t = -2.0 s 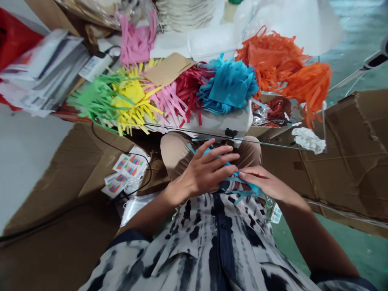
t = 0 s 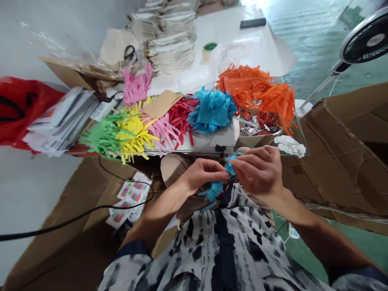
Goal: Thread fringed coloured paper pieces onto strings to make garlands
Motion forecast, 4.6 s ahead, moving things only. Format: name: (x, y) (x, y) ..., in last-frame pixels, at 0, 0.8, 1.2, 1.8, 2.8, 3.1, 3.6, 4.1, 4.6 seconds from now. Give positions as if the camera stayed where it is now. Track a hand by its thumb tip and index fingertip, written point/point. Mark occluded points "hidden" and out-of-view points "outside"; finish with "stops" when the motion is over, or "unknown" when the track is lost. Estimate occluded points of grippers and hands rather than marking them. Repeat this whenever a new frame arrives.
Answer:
blue fringed paper piece: (221, 179) (208, 138) (215, 148) (192, 135) (188, 136) (196, 137) (199, 125) (202, 127) (204, 138)
left hand: (233, 178)/(228, 177) (191, 99)/(198, 110) (232, 130)/(225, 133) (205, 107)/(206, 109) (195, 101)/(199, 106) (208, 108)/(211, 112) (215, 112)/(216, 115) (217, 115)/(219, 119) (223, 115)/(222, 109)
right hand: (234, 165)/(230, 166) (224, 161)/(221, 165) (232, 123)/(229, 116) (202, 70)/(204, 79) (194, 78)/(197, 76) (217, 98)/(217, 92) (220, 107)/(221, 99) (222, 112)/(222, 106) (224, 110)/(227, 112)

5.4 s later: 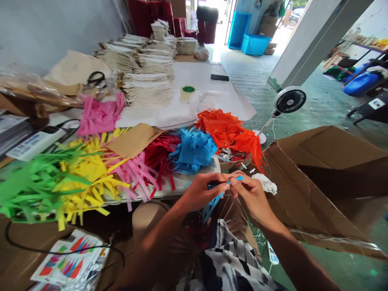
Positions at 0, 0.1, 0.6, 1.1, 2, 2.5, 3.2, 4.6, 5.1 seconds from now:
blue fringed paper piece: (214, 200) (214, 202) (250, 130) (238, 128) (237, 138) (239, 135) (238, 124) (235, 137) (235, 137)
left hand: (230, 185)/(229, 192) (231, 185)/(229, 193) (226, 186)/(230, 187) (222, 185)/(227, 190) (223, 180)/(224, 187) (230, 160)/(240, 152) (234, 165)/(234, 155) (174, 155)/(175, 158) (169, 155)/(171, 158)
right hand: (232, 180)/(231, 192) (231, 180)/(235, 197) (279, 104)/(266, 109) (236, 143)/(231, 139) (247, 152)/(242, 156) (247, 151)/(239, 149) (239, 137)/(229, 137) unknown

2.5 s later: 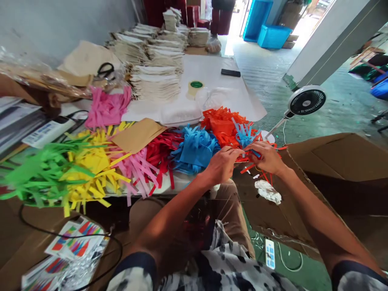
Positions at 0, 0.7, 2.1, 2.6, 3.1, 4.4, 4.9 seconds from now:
blue fringed paper piece: (245, 137) (244, 126) (241, 140) stops
blue fringed paper piece: hidden hidden (197, 146) (197, 146) (195, 151) (198, 139) (238, 121)
left hand: (233, 164)/(245, 156) (237, 169)/(237, 158) (175, 155)/(176, 158) (169, 154)/(171, 157) (178, 153)/(181, 149) (179, 141)/(179, 140) (177, 139)/(181, 139)
right hand: (252, 155)/(244, 152) (245, 140)/(234, 138) unknown

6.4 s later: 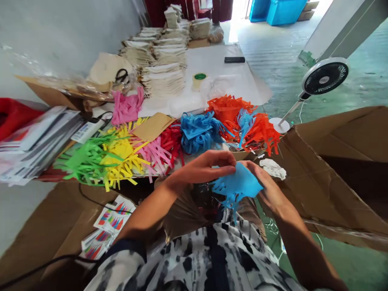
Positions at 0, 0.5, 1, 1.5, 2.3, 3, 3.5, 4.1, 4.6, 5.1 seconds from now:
blue fringed paper piece: (238, 183) (231, 180) (221, 164) (217, 163) (219, 161) (218, 160) (219, 160) (221, 160) (223, 165) (221, 165)
left hand: (239, 172)/(235, 172) (229, 163)/(230, 163) (215, 172)/(213, 150) (220, 178)/(226, 171) (212, 160)/(208, 160) (209, 156)/(206, 158) (230, 180)/(230, 164) (219, 179)/(224, 169) (228, 189)/(229, 172) (218, 171)/(218, 170)
right hand: (254, 164)/(236, 163) (242, 169)/(244, 174) (232, 158)/(233, 150) (233, 179)/(227, 169) (232, 162)/(236, 165) (231, 157)/(235, 161) (235, 157)/(238, 158) (237, 176)/(230, 169) (236, 179)/(233, 173) (236, 171)/(236, 170)

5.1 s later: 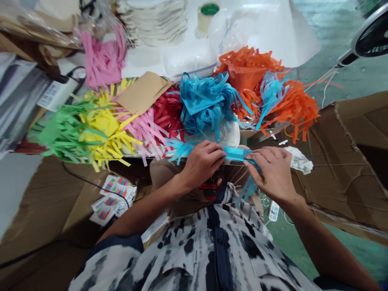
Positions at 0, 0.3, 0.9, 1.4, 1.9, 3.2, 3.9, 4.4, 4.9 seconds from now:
left hand: (227, 159)/(225, 157) (220, 149)/(216, 150) (225, 152)/(232, 147) (226, 159)/(237, 155) (208, 158)/(220, 158) (225, 158)/(221, 158) (225, 155)/(228, 151) (216, 159)/(223, 160) (230, 155)/(227, 156)
right hand: (248, 161)/(248, 158) (249, 156)/(252, 157) (247, 153)/(252, 154) (251, 166)/(245, 157) (247, 166)/(239, 156) (249, 159)/(250, 159) (247, 160)/(246, 156) (253, 171)/(245, 162) (243, 162)/(240, 160)

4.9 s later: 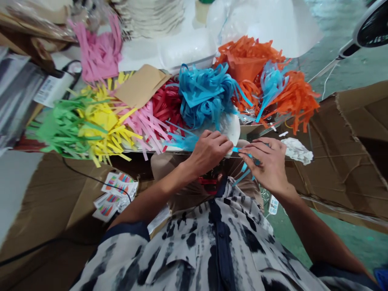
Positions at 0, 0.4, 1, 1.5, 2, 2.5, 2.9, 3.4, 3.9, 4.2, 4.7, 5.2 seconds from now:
blue fringed paper piece: (235, 150) (233, 148) (240, 148) (235, 156) (225, 181) (233, 153) (212, 150) (190, 134) (186, 139) (198, 142) (198, 144) (199, 146)
left hand: (230, 147)/(228, 149) (226, 144)/(221, 145) (225, 147)/(234, 147) (232, 160)/(233, 158) (254, 163)/(248, 164) (265, 130)/(252, 131) (237, 123)/(230, 116) (207, 99)/(208, 101) (198, 90)/(199, 96) (222, 98)/(218, 104) (223, 102)/(220, 107) (221, 104)/(220, 109)
right hand: (243, 153)/(240, 152) (248, 150)/(251, 151) (253, 152)/(248, 145) (241, 158)/(239, 157) (256, 151)/(254, 147) (255, 115)/(254, 122) (214, 41)/(211, 44) (192, 62)/(193, 61) (201, 49)/(201, 53) (224, 89)/(218, 91) (222, 96)/(220, 100) (221, 100)/(220, 106)

